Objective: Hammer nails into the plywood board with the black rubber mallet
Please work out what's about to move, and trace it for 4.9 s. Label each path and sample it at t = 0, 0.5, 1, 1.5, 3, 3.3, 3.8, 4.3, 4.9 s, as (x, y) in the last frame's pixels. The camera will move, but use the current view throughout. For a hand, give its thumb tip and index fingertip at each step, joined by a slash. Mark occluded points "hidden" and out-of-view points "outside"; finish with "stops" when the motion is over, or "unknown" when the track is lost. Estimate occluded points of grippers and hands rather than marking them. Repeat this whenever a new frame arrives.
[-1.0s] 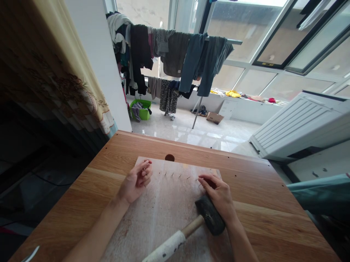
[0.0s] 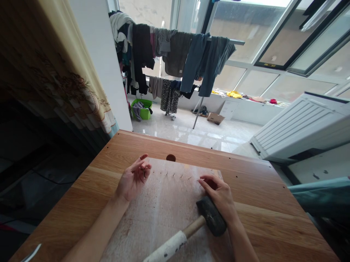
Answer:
steel nail: (190, 178) (190, 178) (190, 178) (190, 178) (190, 178) (190, 178) (190, 178) (170, 183) (166, 200)
steel nail: (198, 180) (198, 180) (198, 180) (198, 180) (189, 178) (186, 175) (169, 206) stops
left hand: (142, 163)/(145, 156) (143, 162)/(145, 159) (144, 161)/(149, 160) (148, 163)/(154, 161) (148, 163)/(150, 161) stops
right hand: (199, 179)/(199, 180) (199, 179)/(200, 180) (200, 178)/(199, 181) (199, 179)/(199, 180) (192, 177)/(192, 181) (188, 176)/(187, 180) (182, 175)/(182, 176) (172, 180)/(171, 185) (174, 173)/(172, 179)

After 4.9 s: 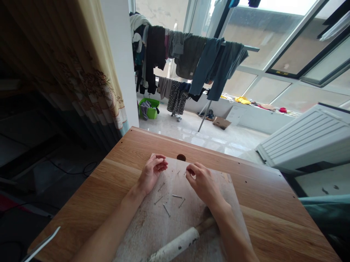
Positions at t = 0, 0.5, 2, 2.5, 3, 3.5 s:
plywood board: (180, 212) (180, 212) (180, 212) (180, 212) (180, 212) (148, 184)
steel nail: (178, 173) (178, 173) (173, 199) (173, 199) (173, 199) hidden
steel nail: (185, 173) (174, 206) stops
left hand: (164, 160)/(164, 159) (164, 160)/(164, 158) (163, 159)/(163, 158) (163, 159)/(163, 158) (128, 215)/(132, 204) (94, 204)/(94, 190)
right hand: (187, 172)/(185, 177) (180, 170)/(180, 173) (128, 245)/(138, 250) (209, 211)/(199, 208) unknown

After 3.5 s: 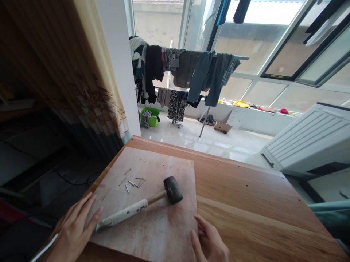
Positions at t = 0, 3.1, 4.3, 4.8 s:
black rubber mallet: (155, 198) (239, 242) (251, 247) (251, 243)
plywood board: (149, 191) (190, 222) stops
steel nail: (142, 183) hidden (221, 194) (220, 192)
left hand: (97, 211)/(96, 198) (187, 220)/(190, 225) (222, 195)/(227, 197) (224, 197)/(228, 196)

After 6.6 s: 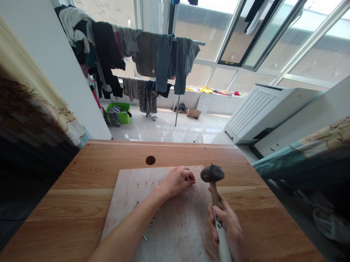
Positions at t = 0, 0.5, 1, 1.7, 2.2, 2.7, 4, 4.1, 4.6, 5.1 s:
black rubber mallet: (216, 201) (210, 203) (209, 204) (212, 204) (210, 203) (212, 204) (204, 207) (202, 208) (202, 207) (211, 205)
steel nail: hidden hidden hidden (154, 211) (159, 211) (181, 183) (182, 180) stops
left hand: (195, 183)/(194, 183) (194, 183)/(194, 183) (194, 183)/(194, 183) (183, 189)/(180, 188) (152, 212)/(155, 216) (181, 189)/(186, 185) (183, 182)/(187, 178) (182, 182)/(187, 178) (182, 182)/(188, 176) (185, 182)/(188, 174)
right hand: (214, 202)/(209, 193) (209, 206)/(205, 194) (207, 206)/(202, 194) (206, 203)/(203, 204) (204, 204)/(203, 206) (205, 204)/(203, 201) (199, 212)/(196, 193) (198, 213)/(194, 194) (198, 212)/(195, 195) (205, 207)/(203, 193)

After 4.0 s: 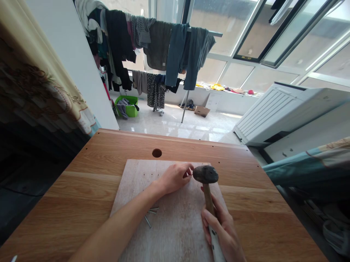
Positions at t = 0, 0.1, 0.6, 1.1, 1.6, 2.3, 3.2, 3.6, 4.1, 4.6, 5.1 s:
black rubber mallet: (209, 203) (208, 203) (207, 203) (217, 201) (218, 199) (217, 199) (218, 199) (203, 198) (199, 203) (196, 202) (195, 202)
steel nail: (155, 208) (155, 208) (155, 208) (155, 208) hidden hidden (179, 174) (180, 172) hidden hidden hidden
steel nail: (188, 175) (188, 175) (188, 174) (187, 175) (181, 176) stops
left hand: (189, 177)/(193, 174) (188, 177)/(193, 173) (187, 177)/(194, 171) (190, 177)/(194, 169) (161, 202)/(164, 202) (161, 193)/(165, 196) (181, 176)/(185, 176) (181, 177)/(186, 170) stops
right hand: (205, 207)/(202, 188) (204, 207)/(200, 190) (204, 207)/(200, 191) (211, 202)/(209, 190) (211, 196)/(210, 204) (210, 196)/(209, 200) (212, 200)/(208, 198) (199, 202)/(195, 186) (194, 207)/(193, 191) (192, 205)/(189, 191) (192, 204)/(190, 192)

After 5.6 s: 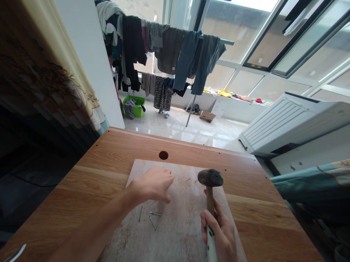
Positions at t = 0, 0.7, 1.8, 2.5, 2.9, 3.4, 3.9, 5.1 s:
black rubber mallet: (211, 207) (210, 207) (209, 207) (209, 207) (212, 207) (203, 206) (198, 208) (198, 207)
steel nail: hidden hidden (178, 186) (178, 180) (178, 176) stops
left hand: (169, 197)/(166, 190) (179, 190)/(184, 192) (171, 185)/(172, 187) (177, 178)/(178, 182) (179, 179)/(182, 179) (178, 179)/(181, 180) (180, 179)/(181, 181) (179, 180)/(183, 172)
right hand: (205, 207)/(205, 192) (205, 206)/(206, 191) (203, 207)/(205, 192) (204, 207)/(205, 192) (207, 205)/(205, 189) (199, 206)/(198, 189) (193, 210)/(190, 195) (194, 208)/(190, 194)

